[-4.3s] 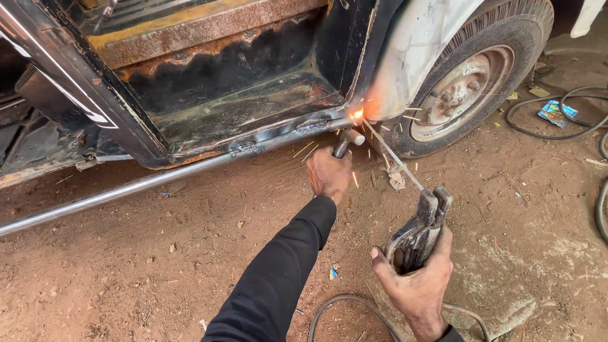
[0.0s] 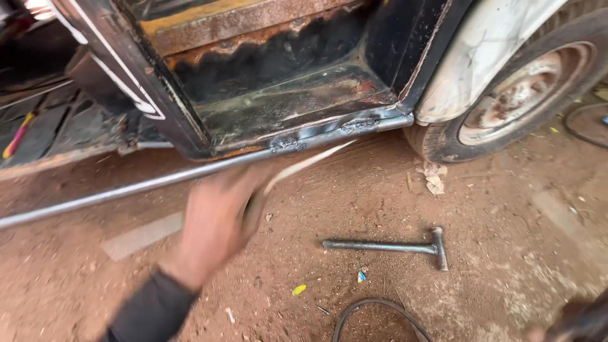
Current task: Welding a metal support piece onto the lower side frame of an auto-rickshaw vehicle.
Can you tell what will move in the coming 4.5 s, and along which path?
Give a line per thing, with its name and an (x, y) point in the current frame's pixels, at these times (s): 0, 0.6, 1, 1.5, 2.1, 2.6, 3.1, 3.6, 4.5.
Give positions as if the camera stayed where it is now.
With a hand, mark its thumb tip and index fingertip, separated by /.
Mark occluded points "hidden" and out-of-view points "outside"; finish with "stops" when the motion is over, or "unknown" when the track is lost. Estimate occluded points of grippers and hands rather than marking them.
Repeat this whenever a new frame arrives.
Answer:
welding electrode holder with electrode: hidden hidden (607, 239) (565, 340) (450, 282) (415, 264) (405, 263) (415, 276) (485, 313)
thin flat metal strip: (233, 199) (235, 78) (258, 80) (239, 106) (258, 83) (252, 80) (252, 90) (248, 88) (253, 91)
left hand: (263, 196)/(268, 177) (303, 64)/(304, 48) (339, 80)/(339, 67) (310, 112)/(313, 99) (340, 95)/(339, 85) (340, 91)/(337, 90) (338, 94)/(338, 92) (337, 92)/(335, 92) (336, 94)/(333, 87)

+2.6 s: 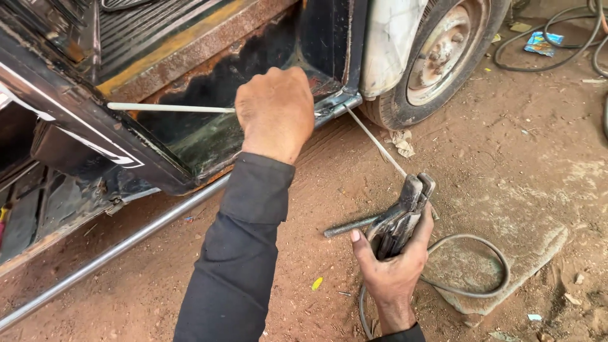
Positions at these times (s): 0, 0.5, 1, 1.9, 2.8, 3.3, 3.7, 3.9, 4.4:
welding electrode holder with electrode: (401, 219) (394, 221) (404, 227) (465, 237) (417, 214) (399, 218) (395, 219) (396, 219) (392, 223)
thin flat metal strip: (217, 110) (220, 118) (216, 118) (221, 120) (222, 125) (222, 123) (219, 125) stops
left hand: (295, 96)/(292, 97) (294, 100)/(293, 98) (293, 98)/(291, 99) (292, 100)/(288, 95) (292, 102)/(290, 100) (294, 110)/(292, 104) (293, 108)/(290, 103) (294, 112)/(289, 105) (296, 119)/(288, 104)
right hand: (361, 230)/(423, 197) (354, 233)/(412, 201) (362, 237)/(437, 212) (406, 236)/(467, 230) (386, 244)/(408, 222) (370, 244)/(389, 224) (367, 243)/(384, 226) (366, 241)/(383, 226) (368, 240)/(381, 232)

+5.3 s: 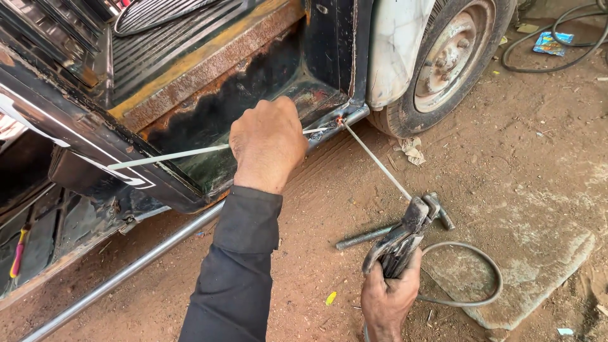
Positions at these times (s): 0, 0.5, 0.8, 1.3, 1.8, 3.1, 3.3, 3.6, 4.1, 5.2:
welding electrode holder with electrode: (399, 238) (398, 236) (402, 239) (399, 237) (407, 238) (409, 247) (404, 238) stops

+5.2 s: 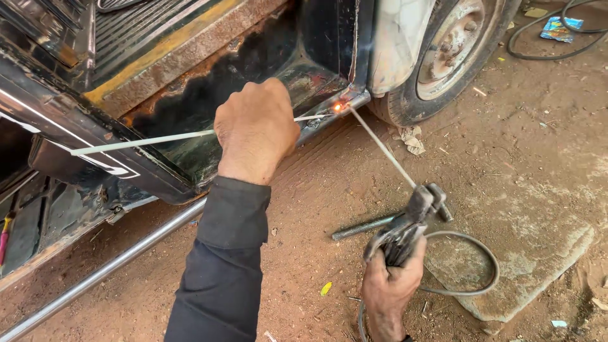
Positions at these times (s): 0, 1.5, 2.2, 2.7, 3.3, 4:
welding electrode holder with electrode: (404, 227) (400, 224) (407, 233) (399, 225) (397, 224) (428, 222)
right hand: (381, 244)/(394, 233) (377, 241)/(389, 230) (383, 246)/(397, 231) (377, 242)/(389, 228) (375, 244)/(387, 229) (400, 237)/(395, 224)

